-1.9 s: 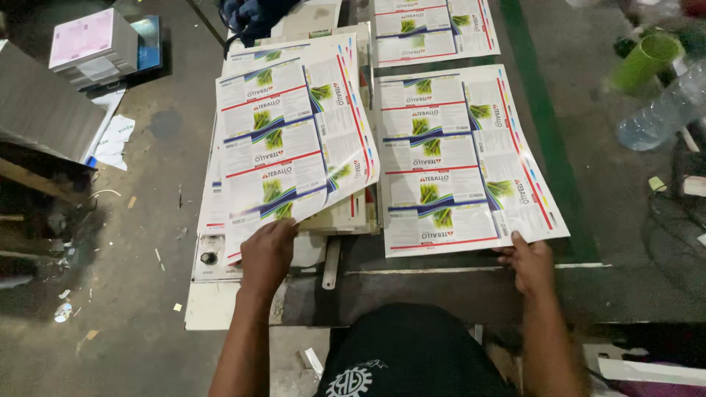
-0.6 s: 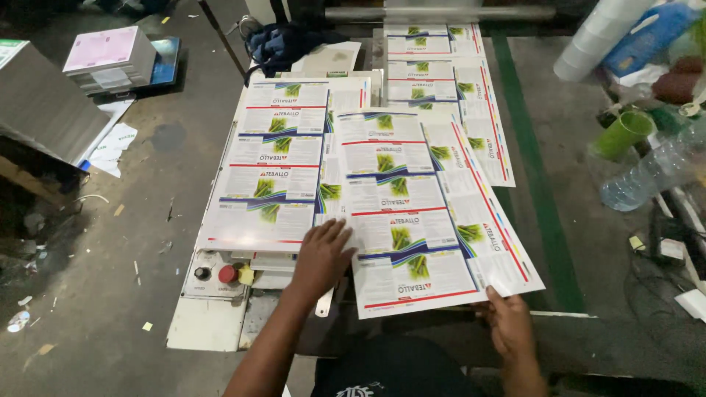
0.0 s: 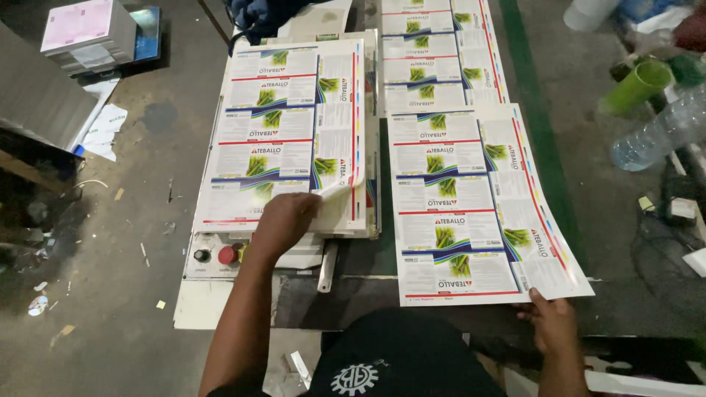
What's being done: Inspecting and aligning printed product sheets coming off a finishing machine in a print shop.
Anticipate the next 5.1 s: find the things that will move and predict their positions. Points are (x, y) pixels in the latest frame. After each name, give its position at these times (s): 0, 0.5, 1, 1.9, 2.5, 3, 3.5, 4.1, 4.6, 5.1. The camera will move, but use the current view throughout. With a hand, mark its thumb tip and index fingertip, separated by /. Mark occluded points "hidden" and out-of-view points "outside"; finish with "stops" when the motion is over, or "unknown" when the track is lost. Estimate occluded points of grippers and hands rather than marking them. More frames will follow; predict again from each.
printed label sheet: (472, 198) (463, 178) (455, 67) (455, 67) (455, 67) (455, 67) (455, 67) (455, 67) (455, 67) hidden
printed label sheet: (289, 130) (298, 154) (308, 158) (415, 186) (471, 201) (465, 180) (457, 160) (458, 29) stops
printed label sheet: hidden hidden hidden (285, 128) (295, 127) (296, 142) (296, 150) (311, 161) (373, 184) (468, 189)
left hand: (321, 213)/(322, 208) (330, 217)/(326, 216) (352, 236)/(349, 231) (346, 221)/(339, 200) (326, 208)/(324, 207) (334, 215)/(329, 216) (335, 224)/(330, 222) (372, 245)/(370, 240) (401, 256)/(399, 246) (335, 224)/(333, 203)
right hand: (533, 292)/(533, 284) (509, 270)/(507, 264) (490, 253)/(486, 243) (511, 261)/(510, 255) (553, 288)/(554, 280) (535, 268)/(533, 262) (522, 237)/(525, 230) (468, 253)/(463, 242) (467, 256)/(462, 251) (550, 275)/(553, 269)

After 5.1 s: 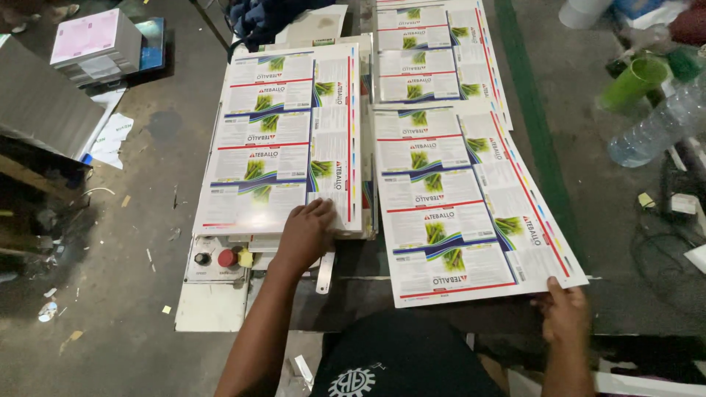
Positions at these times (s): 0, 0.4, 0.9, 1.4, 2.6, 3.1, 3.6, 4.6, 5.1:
printed label sheet: (461, 198) (468, 199) (452, 167) (424, 56) stops
printed label sheet: (285, 135) (283, 133) (293, 153) (317, 184) (464, 209) (463, 203) (455, 169) (439, 94) (439, 94)
printed label sheet: hidden hidden hidden (271, 135) (280, 140) (283, 143) (293, 157) (358, 189) (436, 192)
left hand: (333, 234)/(331, 213) (318, 209)/(316, 209) (328, 221)/(324, 219) (393, 263)/(389, 260) (326, 220)/(326, 215) (321, 211)/(318, 211) (333, 222)/(329, 220) (414, 275)/(412, 258) (342, 237)/(330, 205)
right hand: (551, 280)/(553, 274) (555, 289)/(558, 282) (519, 246)/(518, 241) (465, 268)/(459, 256) (561, 288)/(559, 286) (564, 289)/(563, 285) (537, 247)/(535, 244) (450, 267)/(444, 259) (526, 269)/(526, 261)

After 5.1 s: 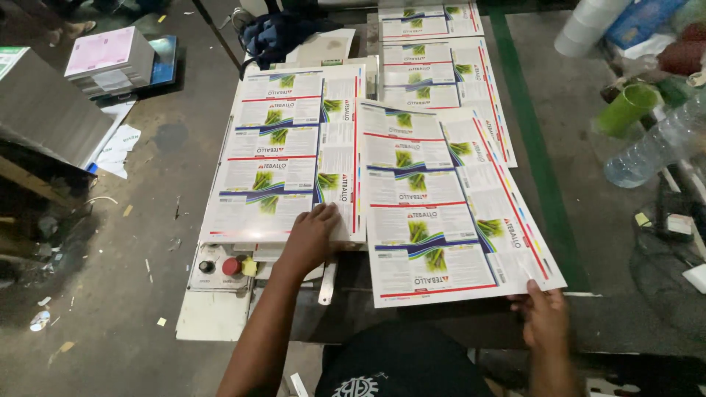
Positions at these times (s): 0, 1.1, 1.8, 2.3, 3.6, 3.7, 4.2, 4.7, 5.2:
printed label sheet: (443, 201) (466, 195) (442, 44) (442, 44) (442, 44) (442, 44) (442, 44) (442, 44) hidden
printed label sheet: (289, 148) (298, 158) (301, 161) (358, 192) (466, 188) (465, 183) (451, 53) stops
printed label sheet: hidden hidden hidden (280, 141) (293, 141) (294, 144) (306, 160) (359, 194) (427, 189)
left hand: (348, 245)/(338, 214) (332, 221)/(328, 220) (343, 236)/(340, 235) (441, 291)/(435, 277) (317, 207)/(316, 206) (319, 209)/(318, 207) (332, 227)/(329, 225) (435, 285)/(424, 280) (349, 233)/(349, 225)
right hand: (530, 282)/(530, 273) (540, 297)/(541, 290) (514, 237)/(518, 229) (444, 274)/(432, 266) (544, 281)/(546, 271) (536, 275)/(539, 267) (529, 256)/(534, 248) (443, 278)/(433, 266) (518, 267)/(516, 260)

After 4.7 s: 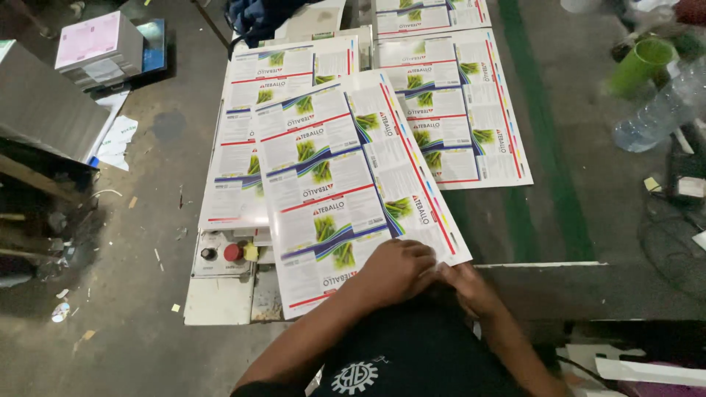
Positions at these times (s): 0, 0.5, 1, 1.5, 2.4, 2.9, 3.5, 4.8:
printed label sheet: (349, 190) (423, 180) (481, 192) (479, 188) (429, 19) stops
printed label sheet: (276, 128) (276, 128) (276, 128) (298, 130) (332, 180) (377, 193) (475, 191) (447, 48)
printed label sheet: hidden hidden hidden hidden (281, 125) (281, 125) (281, 125) (301, 149)
left hand: (435, 275)/(423, 270) (347, 222)/(347, 215) (334, 223)/(323, 207) (325, 202)/(323, 199) (404, 252)/(401, 249) (395, 244)/(394, 230) (337, 223)/(327, 198) (342, 217)/(339, 215)
right hand: (444, 266)/(434, 253) (522, 252)/(520, 245) (573, 280)/(574, 270) (560, 276)/(559, 268) (472, 258)/(466, 245) (489, 249)/(486, 241) (566, 274)/(568, 264) (528, 245)/(535, 237)

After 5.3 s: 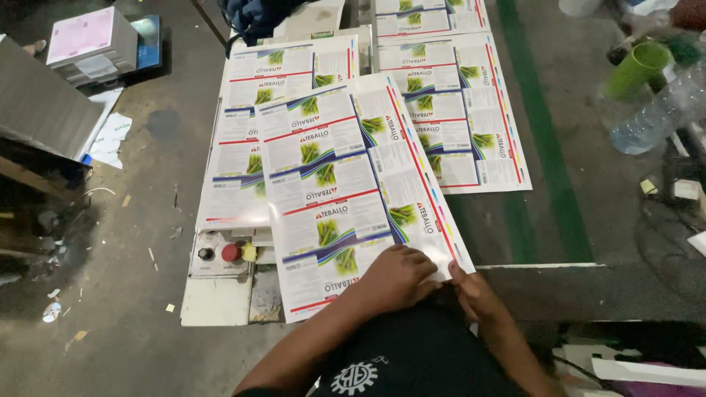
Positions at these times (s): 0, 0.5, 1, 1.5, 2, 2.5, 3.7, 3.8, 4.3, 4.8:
printed label sheet: (353, 194) (416, 180) (468, 194) (479, 189) (470, 162) (439, 34) stops
printed label sheet: (276, 128) (276, 128) (276, 128) (290, 125) (302, 144) (303, 153) (438, 180) (456, 181) (477, 188) (463, 156)
left hand: (436, 285)/(431, 273) (378, 235)/(374, 227) (343, 222)/(331, 203) (324, 199)/(321, 198) (345, 211)/(340, 211) (354, 226)/(348, 225) (343, 226)/(323, 197) (337, 223)/(323, 197) (331, 220)/(325, 209) (323, 199)/(319, 203)
right hand: (453, 265)/(434, 262) (509, 254)/(508, 244) (556, 271)/(557, 261) (561, 277)/(565, 268) (534, 235)/(535, 225) (514, 233)/(519, 223) (526, 255)/(525, 250) (534, 260)/(532, 253) (552, 277)/(553, 268) (518, 231)/(516, 230)

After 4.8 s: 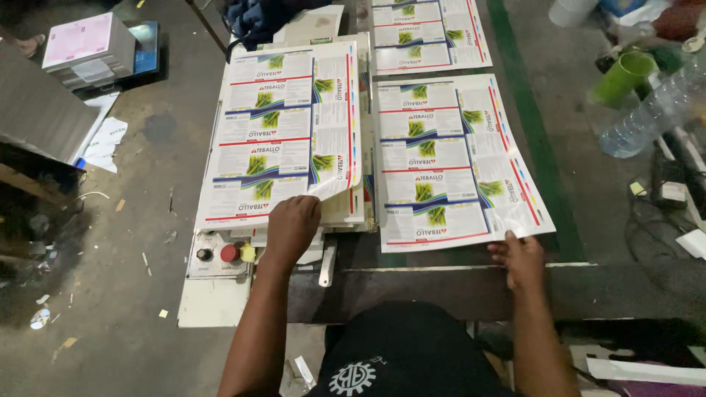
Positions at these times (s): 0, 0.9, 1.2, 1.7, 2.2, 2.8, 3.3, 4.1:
printed label sheet: (452, 159) (436, 39) (436, 39) (436, 39) (436, 39) (436, 39) (436, 39) hidden
printed label sheet: (285, 132) (347, 178) (373, 185) (461, 181) (466, 179) (447, 81) stops
printed label sheet: hidden (284, 133) (284, 133) (284, 133) (293, 131) (295, 146) (351, 186) (442, 188)
left hand: (318, 205)/(314, 209) (420, 269)/(410, 263) (400, 249)/(391, 244) (339, 233)/(327, 207) (326, 208)/(324, 209) (336, 220)/(331, 222) (438, 274)/(432, 263) (340, 233)/(334, 207)
right hand: (508, 232)/(505, 231) (441, 264)/(429, 260) (467, 257)/(463, 251) (538, 270)/(539, 262) (537, 270)/(534, 264) (523, 242)/(526, 232) (450, 262)/(437, 257) (538, 263)/(534, 257)

